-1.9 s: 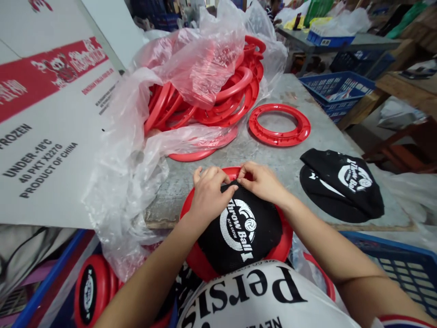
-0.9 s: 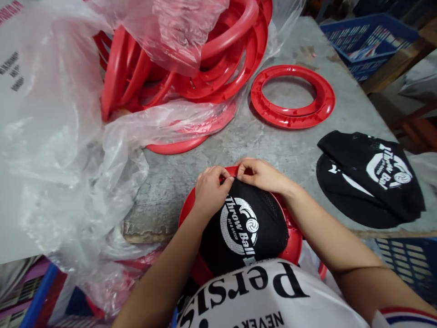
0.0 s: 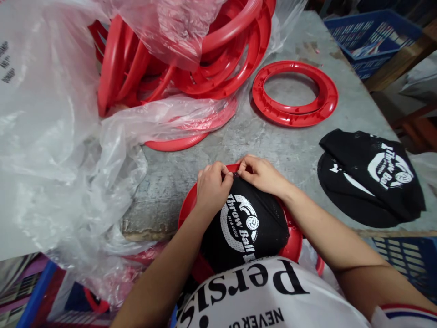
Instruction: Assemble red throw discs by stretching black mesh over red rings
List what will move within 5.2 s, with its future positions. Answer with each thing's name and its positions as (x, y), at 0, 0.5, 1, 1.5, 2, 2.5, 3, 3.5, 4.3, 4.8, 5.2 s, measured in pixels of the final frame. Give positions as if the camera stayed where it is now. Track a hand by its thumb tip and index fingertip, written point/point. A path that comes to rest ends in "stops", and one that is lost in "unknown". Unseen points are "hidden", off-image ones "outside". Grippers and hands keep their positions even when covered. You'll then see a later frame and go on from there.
red plastic ring: (240, 229) (241, 230) (237, 226) (237, 230) (238, 230) (237, 229) (236, 230) (237, 229) (236, 230) (240, 220) (240, 220)
black mesh cover with white logo: (243, 224) (242, 226) (237, 222) (238, 225) (238, 225) (237, 224) (236, 224) (237, 225) (236, 225) (240, 218) (239, 213)
left hand: (227, 173)/(227, 177) (227, 171)/(229, 175) (212, 177)/(223, 171) (214, 182)/(217, 181) (211, 176)/(214, 180) (209, 176)/(212, 180) (202, 179)/(211, 169) (206, 186)/(208, 190) (202, 183)/(204, 187) (188, 185)/(200, 177) (215, 172)/(218, 169)
right hand: (242, 172)/(242, 175) (243, 171)/(244, 174) (235, 168)/(227, 170) (222, 176)/(222, 177) (220, 173)/(223, 175) (221, 172)/(223, 174) (218, 168)/(213, 167) (212, 179)/(213, 181) (212, 177)/(214, 180) (220, 177)/(215, 173) (236, 168)/(229, 162)

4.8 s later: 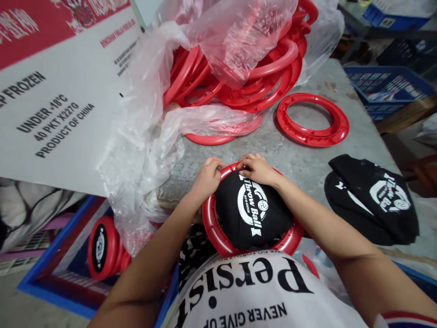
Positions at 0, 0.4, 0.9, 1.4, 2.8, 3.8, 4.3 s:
left hand: (216, 172)/(226, 168) (238, 167)/(240, 166) (237, 169)/(241, 171) (238, 167)/(240, 169) (221, 167)/(229, 165) (229, 169)/(232, 171) (228, 169)/(230, 171)
right hand: (240, 173)/(237, 169) (255, 168)/(249, 163) (246, 169)/(244, 169) (245, 167)/(245, 168) (248, 164)/(242, 164) (237, 168)/(238, 170) (237, 167)/(237, 170)

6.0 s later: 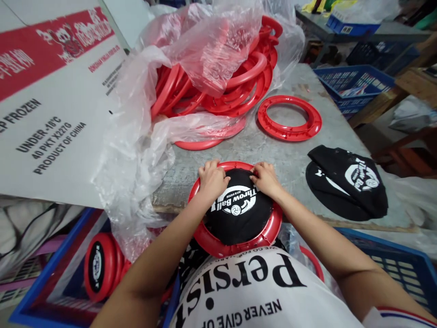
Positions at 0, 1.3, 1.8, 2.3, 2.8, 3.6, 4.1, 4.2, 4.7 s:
left hand: (228, 177)/(225, 178) (229, 169)/(230, 165) (226, 168)/(229, 161) (225, 167)/(226, 163) (224, 167)/(229, 168) (223, 167)/(231, 168) (216, 165)/(225, 157) (214, 166)/(222, 161) (221, 170)/(221, 172)
right hand: (252, 177)/(250, 174) (250, 174)/(247, 167) (234, 168)/(233, 168) (235, 167)/(235, 168) (234, 166)/(235, 168) (234, 165)/(235, 168) (240, 158)/(236, 156) (240, 159)/(236, 156) (229, 166)/(226, 167)

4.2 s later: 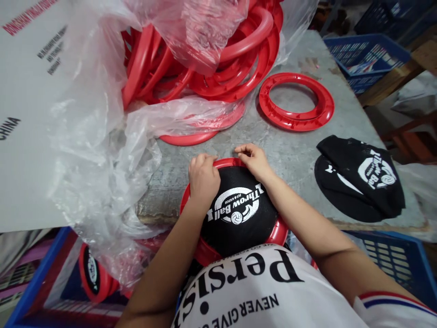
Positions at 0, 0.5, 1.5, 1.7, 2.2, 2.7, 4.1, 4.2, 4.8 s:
left hand: (209, 167)/(219, 159) (217, 169)/(218, 172) (213, 168)/(216, 171) (213, 168)/(217, 172) (200, 169)/(210, 168) (228, 172)/(228, 170) (224, 164)/(226, 168) (224, 163)/(226, 167) (209, 167)/(219, 164)
right hand: (239, 155)/(234, 152) (227, 164)/(224, 166) (224, 166)/(225, 168) (225, 165)/(226, 168) (233, 168)/(228, 164) (237, 166)/(234, 165) (234, 164)/(235, 166) (235, 164)/(235, 166) (242, 155)/(233, 151)

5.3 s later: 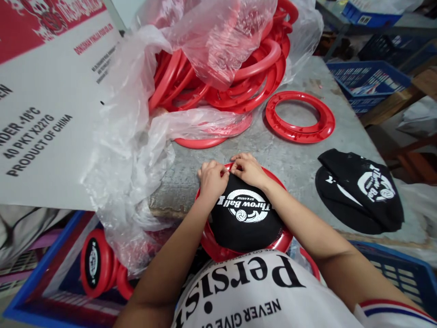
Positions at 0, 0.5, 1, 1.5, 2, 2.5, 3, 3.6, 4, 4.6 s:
left hand: (226, 172)/(227, 174) (223, 170)/(224, 173) (222, 170)/(223, 172) (220, 168)/(223, 169) (220, 180)/(228, 175) (235, 169)/(238, 171) (235, 169)/(236, 172) (235, 169)/(236, 172) (234, 169)/(235, 172) (231, 166)/(234, 166)
right hand: (233, 170)/(233, 173) (234, 168)/(234, 170) (233, 167)/(233, 170) (236, 163)/(233, 163) (251, 166)/(248, 169) (244, 171)/(244, 172) (244, 170)/(244, 171) (245, 169)/(245, 171) (246, 169)/(246, 170) (249, 165)/(245, 162)

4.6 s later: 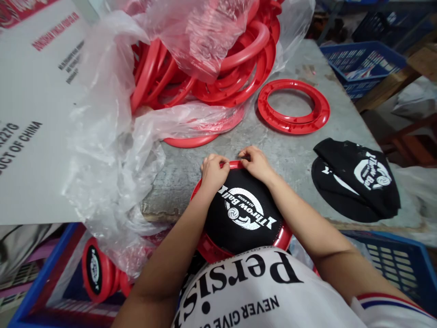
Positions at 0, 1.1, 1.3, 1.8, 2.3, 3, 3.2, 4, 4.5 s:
left hand: (225, 164)/(228, 163) (220, 171)/(222, 172) (220, 170)/(222, 172) (218, 170)/(221, 172) (217, 170)/(220, 172) (214, 184)/(219, 184) (224, 180)/(223, 179) (235, 174)/(230, 171) (231, 167)/(231, 170)
right hand: (244, 161)/(239, 158) (229, 168)/(229, 171) (229, 167)/(229, 170) (228, 168)/(229, 170) (229, 167)/(229, 170) (233, 169)/(230, 166) (242, 167)/(240, 166) (249, 172)/(246, 169) (248, 172)/(245, 169)

